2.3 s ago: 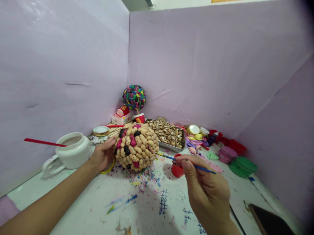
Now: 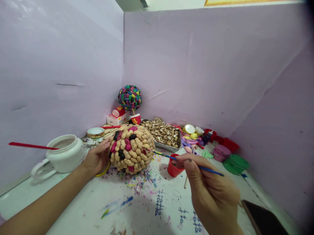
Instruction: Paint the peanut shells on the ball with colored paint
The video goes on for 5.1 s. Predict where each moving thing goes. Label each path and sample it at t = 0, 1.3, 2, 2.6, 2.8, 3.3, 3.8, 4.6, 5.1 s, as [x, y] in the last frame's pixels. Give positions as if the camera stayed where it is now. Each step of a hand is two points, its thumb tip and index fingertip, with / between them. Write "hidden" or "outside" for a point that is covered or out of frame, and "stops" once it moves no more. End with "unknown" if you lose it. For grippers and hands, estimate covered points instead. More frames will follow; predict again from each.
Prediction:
blue paintbrush: [185, 163] [180, 162] [180, 163] [180, 162] [180, 163] [181, 165] [178, 167] [181, 166] [179, 163]
right hand: [185, 161]/[177, 162] [180, 160]/[172, 161] [180, 160]/[171, 161] [180, 160]/[173, 163] [180, 161]/[172, 164] [181, 165]/[172, 164] [177, 166]/[169, 166] [179, 165]/[171, 164] [181, 161]/[173, 164]

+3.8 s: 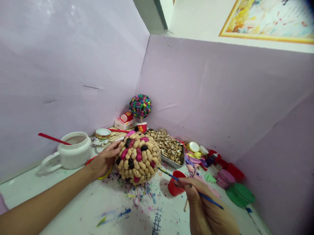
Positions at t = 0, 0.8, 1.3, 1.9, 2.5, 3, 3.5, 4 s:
blue paintbrush: [188, 187] [191, 186] [191, 184] [192, 182] [191, 178] [192, 180] stops
right hand: [187, 185]/[179, 184] [190, 185]/[181, 183] [192, 181]/[184, 182] [193, 179]/[184, 179] [192, 174]/[183, 175] [193, 176]/[183, 179] [193, 178]/[184, 181] [194, 178]/[185, 181]

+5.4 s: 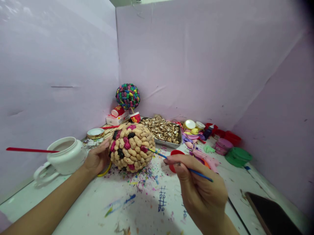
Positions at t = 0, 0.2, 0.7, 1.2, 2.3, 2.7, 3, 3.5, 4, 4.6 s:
partly painted peanut shell ball: [132, 148] [130, 148] [130, 149] [131, 152] [130, 153] stops
blue paintbrush: [179, 164] [205, 161] [213, 147] [191, 150] [186, 154] [217, 149] [195, 156] [193, 157] [193, 158] [185, 159]
right hand: [178, 163]/[169, 162] [195, 157]/[186, 151] [211, 143]/[201, 146] [186, 145]/[188, 156] [184, 149]/[188, 162] [218, 142]/[204, 148] [198, 153]/[186, 155] [197, 154]/[185, 158] [195, 154]/[182, 159] [186, 154]/[175, 160]

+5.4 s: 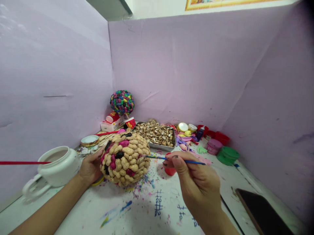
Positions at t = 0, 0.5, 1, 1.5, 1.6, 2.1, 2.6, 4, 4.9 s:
blue paintbrush: [174, 160] [186, 149] [188, 148] [174, 157] [173, 157] [172, 157] [173, 156] [174, 157] [172, 159]
right hand: [174, 157]/[166, 162] [183, 144]/[183, 153] [185, 142]/[183, 153] [177, 151]/[167, 160] [176, 152]/[167, 160] [174, 153]/[164, 160] [175, 152]/[167, 158] [175, 154]/[167, 159] [174, 155]/[165, 161]

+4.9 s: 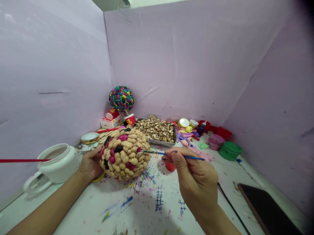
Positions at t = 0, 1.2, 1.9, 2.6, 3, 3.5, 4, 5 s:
blue paintbrush: [173, 155] [172, 156] [172, 158] [174, 154] [172, 155] [172, 156] [172, 156] [154, 159]
right hand: [174, 151]/[165, 157] [173, 154]/[165, 159] [172, 155]/[163, 160] [175, 150]/[167, 155] [173, 152]/[165, 157] [174, 152]/[166, 156] [173, 154]/[165, 158] [150, 170]/[148, 150]

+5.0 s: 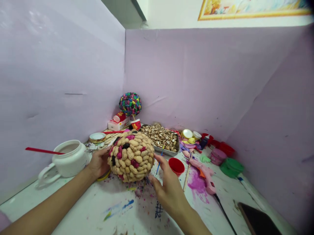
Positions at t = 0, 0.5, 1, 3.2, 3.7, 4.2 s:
partly painted peanut shell ball: [132, 157] [135, 159] [132, 163] [134, 161] [134, 162] [133, 158]
blue paintbrush: [159, 165] [159, 165] [159, 165] hidden hidden [216, 167]
left hand: [114, 147]/[122, 141] [118, 146]/[125, 143] [111, 154]/[120, 140] [120, 159]/[123, 140] [119, 159]/[122, 139] [117, 153]/[120, 138]

